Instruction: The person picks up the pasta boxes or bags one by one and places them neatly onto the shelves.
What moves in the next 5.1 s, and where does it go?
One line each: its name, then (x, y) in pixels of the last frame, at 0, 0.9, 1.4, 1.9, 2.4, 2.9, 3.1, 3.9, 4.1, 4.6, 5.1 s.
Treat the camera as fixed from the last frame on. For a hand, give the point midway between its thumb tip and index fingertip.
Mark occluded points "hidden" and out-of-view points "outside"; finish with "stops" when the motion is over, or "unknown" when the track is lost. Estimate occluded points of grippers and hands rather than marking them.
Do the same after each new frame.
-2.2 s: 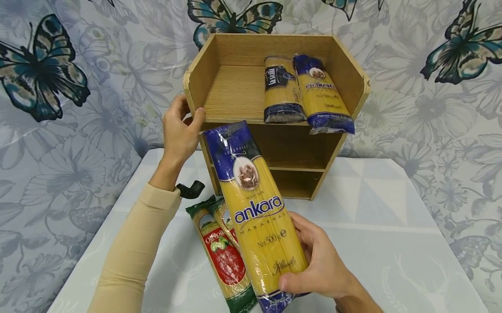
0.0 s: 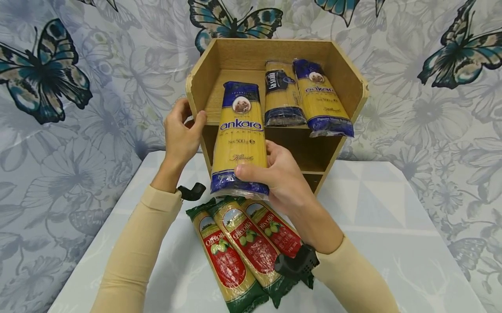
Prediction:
yellow and blue Ankara spaghetti bag: (241, 135) (239, 128) (241, 113) (241, 106) (241, 100) (242, 96) stops
right hand: (238, 154) (243, 148) (247, 136) (248, 131) (247, 127) (248, 123) (248, 123) (248, 123) (249, 124) (255, 128) (265, 148)

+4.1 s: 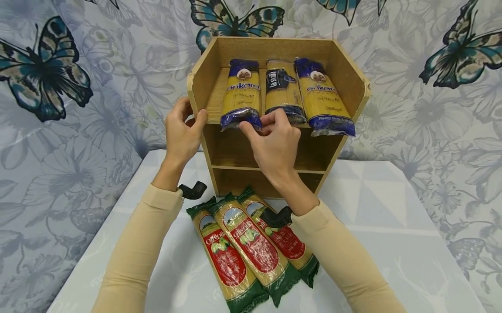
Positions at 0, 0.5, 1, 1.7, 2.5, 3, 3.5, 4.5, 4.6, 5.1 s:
green and red Olivoila spaghetti bag: (278, 235) (278, 235) (278, 235) (278, 235) (278, 235) (278, 235) (279, 231) (286, 234) (287, 234) (294, 236)
right hand: (250, 122) (256, 127) (266, 147) (275, 189) (285, 224) (292, 239) (293, 252) (298, 252) (299, 251) (306, 249)

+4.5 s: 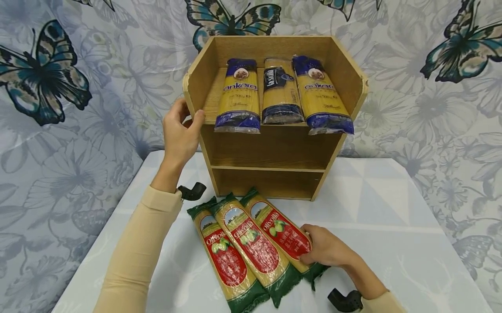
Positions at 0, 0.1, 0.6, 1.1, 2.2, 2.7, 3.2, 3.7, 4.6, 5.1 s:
green and red Olivoila spaghetti bag: (283, 234) (284, 234) (290, 237) (298, 236) (316, 205) (313, 188) (311, 173) (312, 173) (309, 161) (309, 158)
right hand: (299, 252) (299, 251) (306, 248) (318, 251) (322, 225) (319, 206) (317, 187) (323, 197) (318, 186) (324, 191)

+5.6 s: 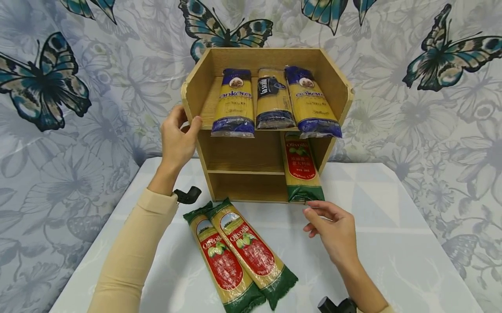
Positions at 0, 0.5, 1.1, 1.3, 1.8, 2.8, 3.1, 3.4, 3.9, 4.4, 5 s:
green and red Olivoila spaghetti bag: (300, 161) (299, 156) (297, 147) stops
green and red Olivoila spaghetti bag: (250, 249) (250, 249) (250, 249) (250, 249) (250, 249) (250, 249) (250, 249) (250, 249) (249, 248) (253, 250) (260, 253)
right hand: (307, 207) (297, 197) (295, 185) (295, 185) (293, 184) (278, 228) (269, 243) (266, 259) (265, 270) (264, 276) (267, 277)

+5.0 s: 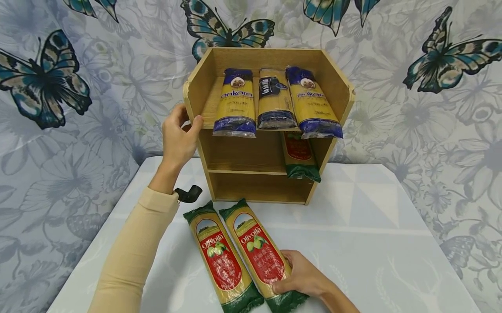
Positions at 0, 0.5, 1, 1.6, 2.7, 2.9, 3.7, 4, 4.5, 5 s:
green and red Olivoila spaghetti bag: (260, 253) (270, 243) (274, 244) (283, 218) (271, 181) (270, 180) (268, 165) stops
right hand: (267, 277) (277, 269) (283, 269) (287, 241) (272, 197) (276, 199) (277, 190) (277, 194) (273, 218) (258, 216)

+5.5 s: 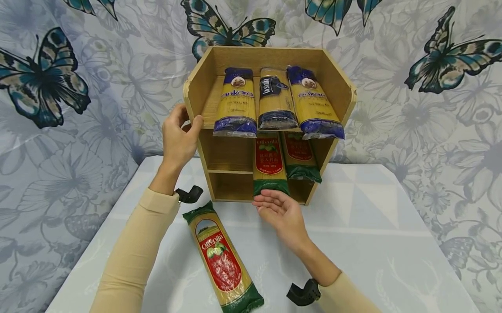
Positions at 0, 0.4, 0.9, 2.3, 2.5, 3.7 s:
right hand: (259, 202) (259, 189) (259, 185) (233, 241) (231, 255) (229, 284)

